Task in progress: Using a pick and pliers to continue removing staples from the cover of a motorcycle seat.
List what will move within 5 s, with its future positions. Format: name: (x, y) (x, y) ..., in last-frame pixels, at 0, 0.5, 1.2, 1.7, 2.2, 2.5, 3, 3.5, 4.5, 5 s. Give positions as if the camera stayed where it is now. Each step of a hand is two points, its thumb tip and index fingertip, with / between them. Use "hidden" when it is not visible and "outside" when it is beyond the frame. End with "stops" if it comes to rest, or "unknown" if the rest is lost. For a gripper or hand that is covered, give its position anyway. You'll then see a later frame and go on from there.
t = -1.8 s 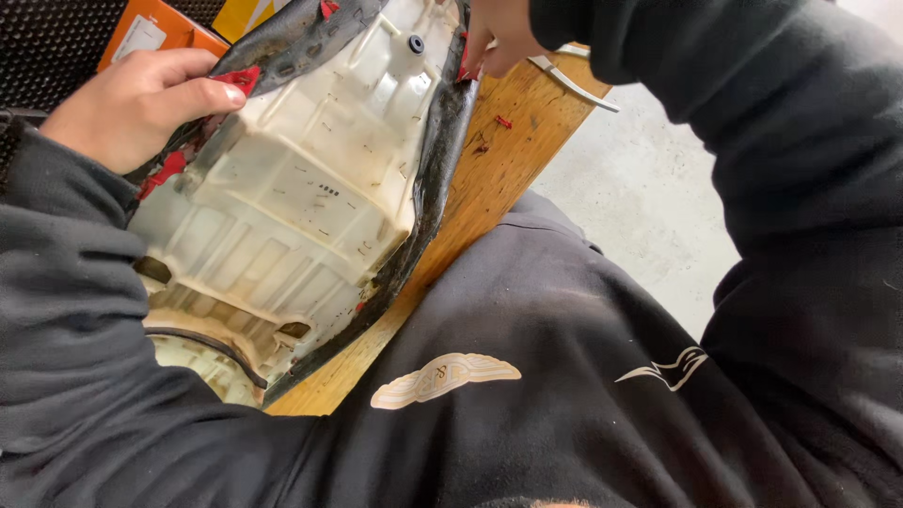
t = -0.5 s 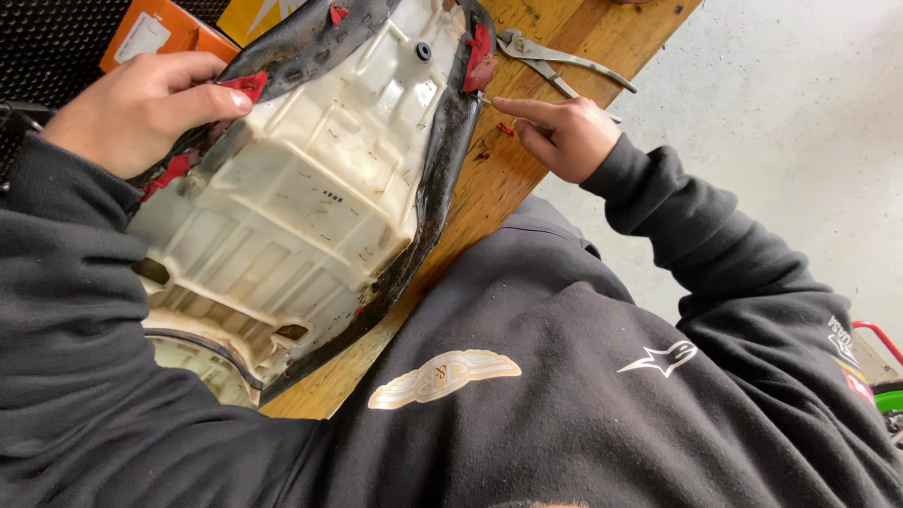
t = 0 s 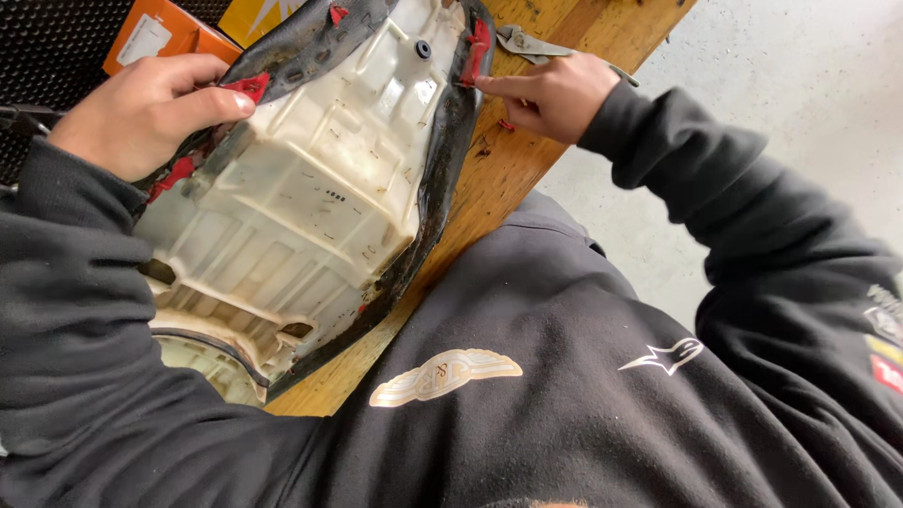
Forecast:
small pick with orange-capped handle: (476, 83) hidden hidden (495, 70) (498, 69) (498, 75) (503, 70) (499, 69) stops
left hand: (250, 105)/(221, 131) (249, 95)/(217, 128) (252, 92)/(219, 126) (242, 93)/(225, 122) (242, 90)/(196, 115) (243, 90)/(191, 114) (239, 90)/(217, 121) (239, 89)/(207, 120) (241, 91)/(215, 123) (248, 100)/(216, 125)
right hand: (513, 97)/(480, 88) (517, 79)/(478, 72) (503, 75)/(471, 64) (535, 94)/(502, 75) (535, 94)/(498, 76) (531, 101)/(502, 83) (540, 97)/(512, 79) (537, 78)/(510, 55) (530, 91)/(500, 72) (535, 77)/(500, 67)

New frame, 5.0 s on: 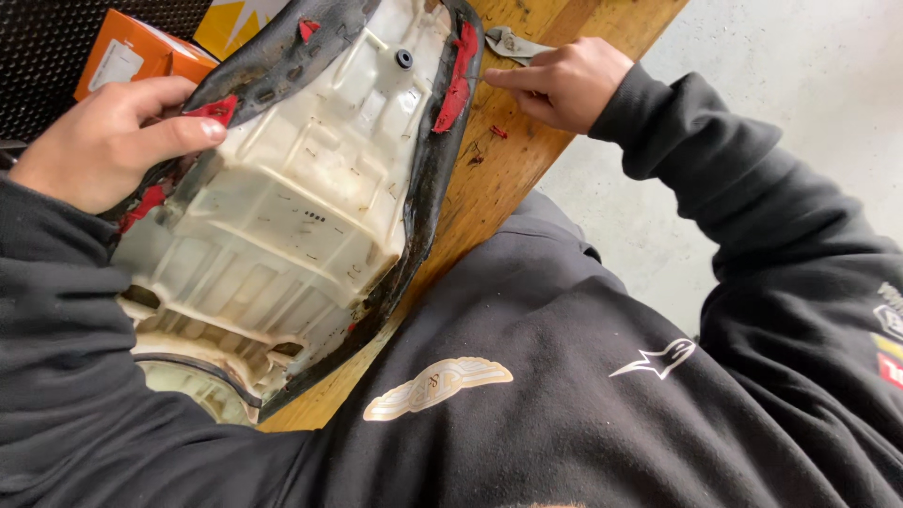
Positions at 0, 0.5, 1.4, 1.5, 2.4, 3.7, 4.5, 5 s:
left hand: (221, 132)/(191, 158) (219, 130)/(195, 152) (225, 129)/(211, 151) (225, 130)/(209, 152) (226, 133)/(223, 151) (235, 135)/(224, 158) (234, 132)/(226, 157) (239, 136)/(232, 161)
right hand: (522, 90)/(486, 80) (507, 115)/(490, 97) (523, 95)/(493, 82) (519, 95)/(490, 84) (498, 110)/(480, 107) (499, 77)/(473, 81) (479, 77)/(466, 71) (483, 78)/(468, 67)

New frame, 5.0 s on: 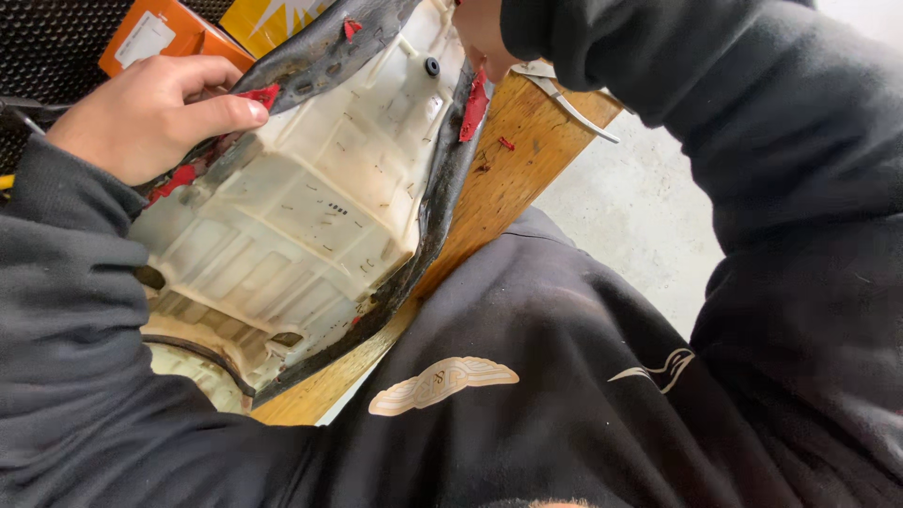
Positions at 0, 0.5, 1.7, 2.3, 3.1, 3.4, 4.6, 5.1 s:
small pick with orange-capped handle: hidden (489, 89) (505, 79) (495, 80) (492, 84) (490, 85) hidden hidden
left hand: (263, 111)/(250, 136) (259, 111)/(236, 135) (256, 113)/(243, 128) (256, 109)/(226, 135) (254, 115)/(238, 135) (250, 110)/(229, 136) (251, 105)/(228, 133) (252, 106)/(244, 129)
right hand: (491, 85)/(477, 72) (526, 101)/(494, 92) (540, 107)/(514, 86) (528, 98)/(500, 87) (527, 109)/(504, 85) (510, 122)/(495, 102) (516, 100)/(490, 81) (505, 62)/(479, 68)

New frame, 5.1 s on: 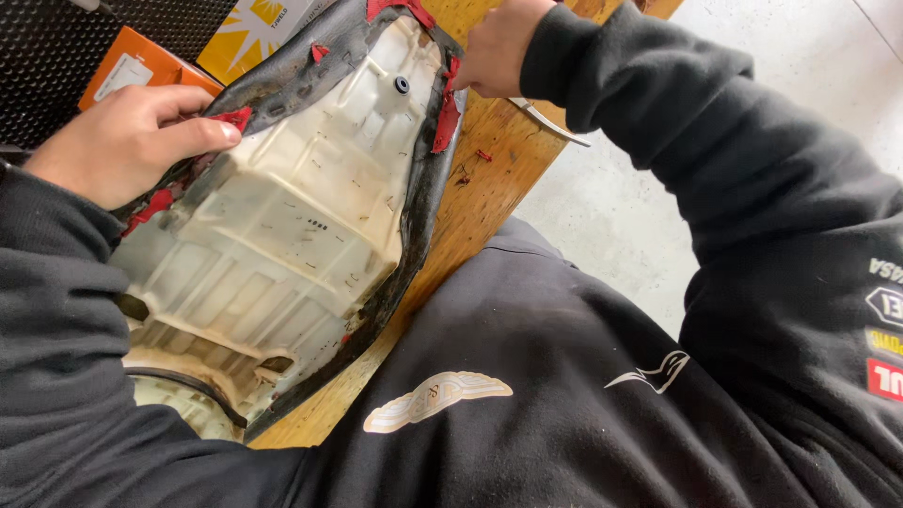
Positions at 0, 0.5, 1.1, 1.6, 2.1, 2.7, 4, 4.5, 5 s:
left hand: (235, 131)/(229, 155) (240, 137)/(243, 152) (220, 131)/(190, 160) (217, 139)/(213, 161) (218, 136)/(212, 160) (226, 136)/(223, 161) (233, 140)/(207, 168) (242, 146)/(214, 175) (226, 140)/(212, 165)
right hand: (475, 78)/(452, 86) (467, 77)/(478, 77) (484, 101)/(457, 96) (471, 133)/(453, 102) (462, 138)/(453, 105) (476, 111)/(451, 94) (468, 91)/(468, 97) (461, 94)/(455, 97) (492, 83)/(488, 86)

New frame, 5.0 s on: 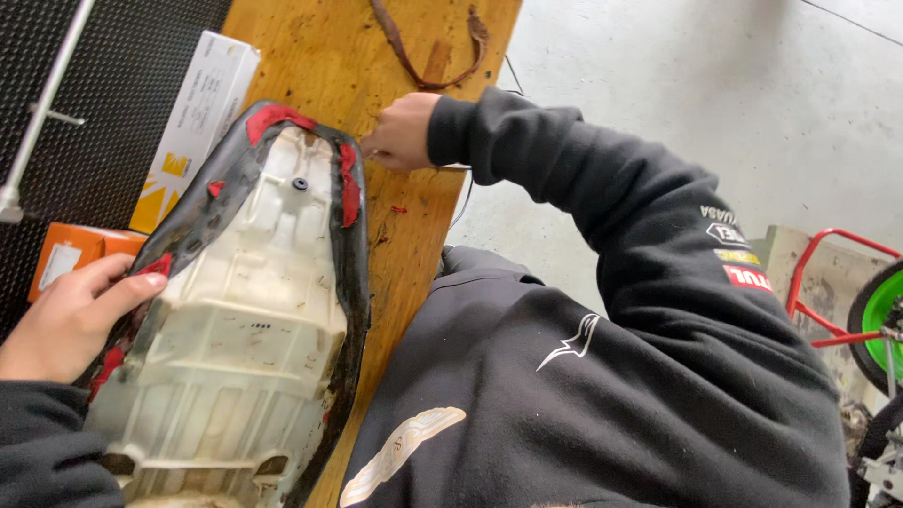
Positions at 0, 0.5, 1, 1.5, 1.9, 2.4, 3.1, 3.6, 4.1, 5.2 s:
motorcycle seat with white plastic base: (238, 332) (241, 331) (241, 333) (242, 336) (240, 338) (237, 352) stops
metal slip-joint pliers: (440, 167) (440, 167) (405, 158) (400, 165) (404, 135) (333, 183) (315, 183) (331, 185) (346, 204) (357, 185)
right hand: (374, 155)/(374, 158) (408, 98)/(386, 87) (428, 173)/(433, 154) (430, 177)/(437, 150) (445, 141)/(449, 156) (419, 158)/(410, 140) (423, 133)/(404, 134) (415, 155)/(406, 149) (404, 198)/(437, 212) (433, 178)/(431, 181)

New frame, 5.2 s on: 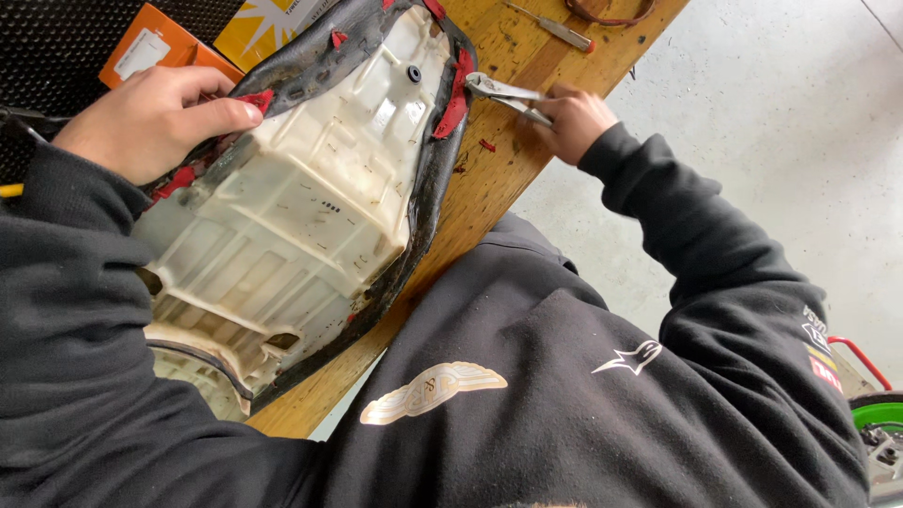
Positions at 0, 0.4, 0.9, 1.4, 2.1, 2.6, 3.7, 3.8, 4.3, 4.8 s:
metal slip-joint pliers: (512, 96) (499, 109) (508, 94) (514, 91) (512, 83) (505, 83) (525, 66) (525, 64) (521, 70) (510, 61)
right hand: (540, 122)/(534, 125) (506, 144)/(503, 166) (528, 121)/(521, 102) (534, 122)/(533, 102) (529, 110)/(538, 92) (528, 111)/(521, 85) (541, 88)/(544, 73) (542, 86)/(557, 77) (536, 101)/(548, 82) (471, 127)/(448, 104)

